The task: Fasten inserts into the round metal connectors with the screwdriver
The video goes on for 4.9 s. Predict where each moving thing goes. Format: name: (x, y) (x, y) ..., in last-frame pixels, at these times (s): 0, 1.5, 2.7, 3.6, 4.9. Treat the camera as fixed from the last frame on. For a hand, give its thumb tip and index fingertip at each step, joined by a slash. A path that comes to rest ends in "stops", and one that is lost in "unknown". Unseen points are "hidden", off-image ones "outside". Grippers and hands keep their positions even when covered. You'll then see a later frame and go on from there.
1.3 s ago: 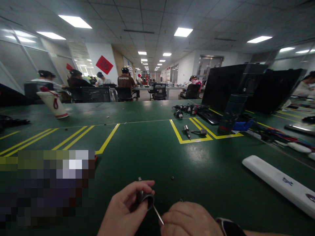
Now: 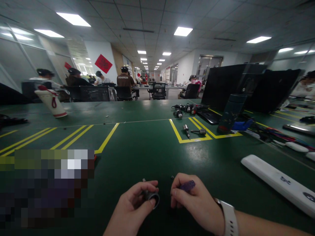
purple-handled screwdriver: (184, 188) (175, 214) (162, 211) (163, 211) (192, 172)
left hand: (157, 198)/(158, 193) (153, 192)/(155, 182) (151, 193)/(155, 180) (151, 194)/(156, 182) (154, 192)/(153, 181)
right hand: (172, 190)/(173, 197) (172, 213)/(162, 218) (170, 227)/(161, 227) (169, 227)/(163, 231) (184, 180)/(187, 186)

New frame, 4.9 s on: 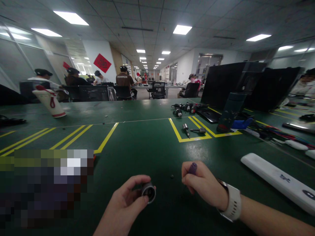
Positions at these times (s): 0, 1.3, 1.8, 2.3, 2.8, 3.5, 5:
purple-handled screwdriver: (192, 170) (184, 214) (166, 209) (164, 207) (163, 210) (163, 212) (184, 160)
round metal connector: (148, 192) (151, 192) (151, 193) (150, 195) (148, 198) (149, 199) (163, 149)
left hand: (153, 192)/(152, 181) (152, 195)/(153, 184) (151, 195)/(153, 183) (150, 195)/(153, 182) (152, 194)/(156, 183) (151, 196)/(157, 184) (163, 154)/(166, 143)
right hand: (183, 179)/(186, 185) (174, 214)/(170, 224) (170, 220)/(167, 231) (170, 224)/(166, 229) (168, 234)/(163, 231) (167, 230)/(163, 230) (180, 160)/(175, 158)

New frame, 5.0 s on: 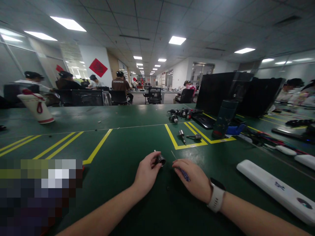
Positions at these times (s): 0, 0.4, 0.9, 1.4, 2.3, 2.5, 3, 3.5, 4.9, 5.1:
purple-handled screwdriver: (182, 170) (186, 167) (185, 167) (197, 153) (198, 155) (184, 177) (167, 188) (172, 191) (190, 179) (188, 180)
round metal connector: (160, 160) (172, 146) (158, 150) stops
round metal connector: (182, 135) (182, 135) (182, 135) (182, 135) (181, 144) (162, 162) (144, 201) (137, 180) (136, 190) (138, 196)
small dark ring insert: (170, 191) (170, 191) (170, 191) (170, 191) (170, 191) (170, 191) (170, 191) (170, 191) (170, 191) (171, 200)
left hand: (160, 164)/(162, 152) (173, 149)/(174, 142) (179, 190)/(174, 186) (167, 191)/(172, 195) (169, 166)/(172, 166) (163, 160)/(171, 161) (133, 203)/(153, 192) (135, 206)/(155, 197) (142, 195)/(143, 180) (146, 201)/(148, 184)
right hand: (177, 170)/(172, 168) (181, 166)/(176, 165) (181, 166)/(176, 165) (190, 151)/(187, 151) (191, 154)/(190, 154) (177, 177)/(177, 182) (168, 198)/(160, 192) (164, 193)/(158, 193) (181, 168)/(186, 184) (178, 171)/(183, 186)

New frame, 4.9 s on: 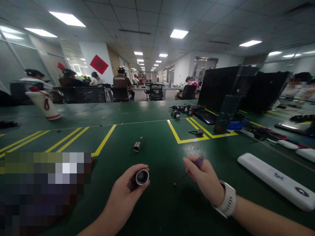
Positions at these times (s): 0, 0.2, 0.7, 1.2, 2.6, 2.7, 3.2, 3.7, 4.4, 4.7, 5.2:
purple-handled screwdriver: (192, 168) (190, 169) (186, 168) (186, 204) (185, 200) (185, 200) (184, 183) (182, 211) (178, 219) (173, 219) (180, 205)
round metal connector: (142, 177) (144, 182) (149, 181) (151, 184) (149, 185) (149, 184) (151, 185) (151, 186) (151, 190) (150, 188) (144, 176)
left hand: (147, 182)/(148, 169) (151, 187)/(152, 173) (152, 189)/(152, 169) (155, 185)/(156, 172) (153, 185)/(153, 171) (153, 184)/(153, 171) (152, 187)/(154, 173) (153, 187)/(156, 173) (150, 187)/(158, 178) (151, 186)/(157, 177) (145, 180)/(149, 165)
right hand: (183, 158)/(187, 173) (180, 161)/(185, 175) (183, 153)/(186, 167) (175, 205)/(176, 216) (163, 205)/(178, 219) (162, 202)/(175, 215) (181, 175)/(180, 190) (172, 215)/(171, 223) (166, 220)/(168, 231) (165, 217)/(167, 228) (172, 210)/(168, 216)

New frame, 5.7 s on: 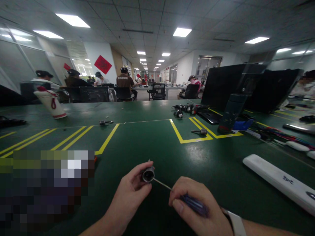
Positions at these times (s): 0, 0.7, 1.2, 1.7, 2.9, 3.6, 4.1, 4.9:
purple-handled screwdriver: (182, 197) (169, 153) (166, 163) (170, 159) (162, 157) (160, 158) stops
round metal connector: (148, 174) (146, 160) stops
left hand: (152, 183)/(153, 164) (153, 160)/(151, 157) (153, 160)/(150, 164) stops
right hand: (175, 202)/(172, 207) (167, 149)/(167, 153) (160, 160)/(161, 168) (162, 156)/(164, 166) (164, 152)/(163, 158) (163, 153)/(161, 162) stops

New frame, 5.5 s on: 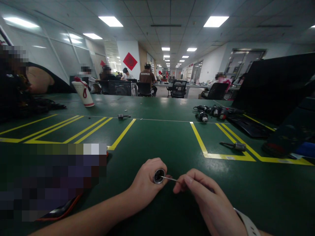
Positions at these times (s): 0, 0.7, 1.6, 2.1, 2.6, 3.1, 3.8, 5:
purple-handled screwdriver: (180, 182) (181, 184) (191, 193) (191, 192) (190, 189) (190, 189) (189, 187) (193, 201)
right hand: (184, 176)/(180, 190) (184, 176)/(179, 189) (185, 185)/(178, 197) (186, 188)/(178, 198) (182, 183)/(174, 193) (183, 182)/(175, 193) (183, 180)/(175, 191) (184, 196)/(179, 205)

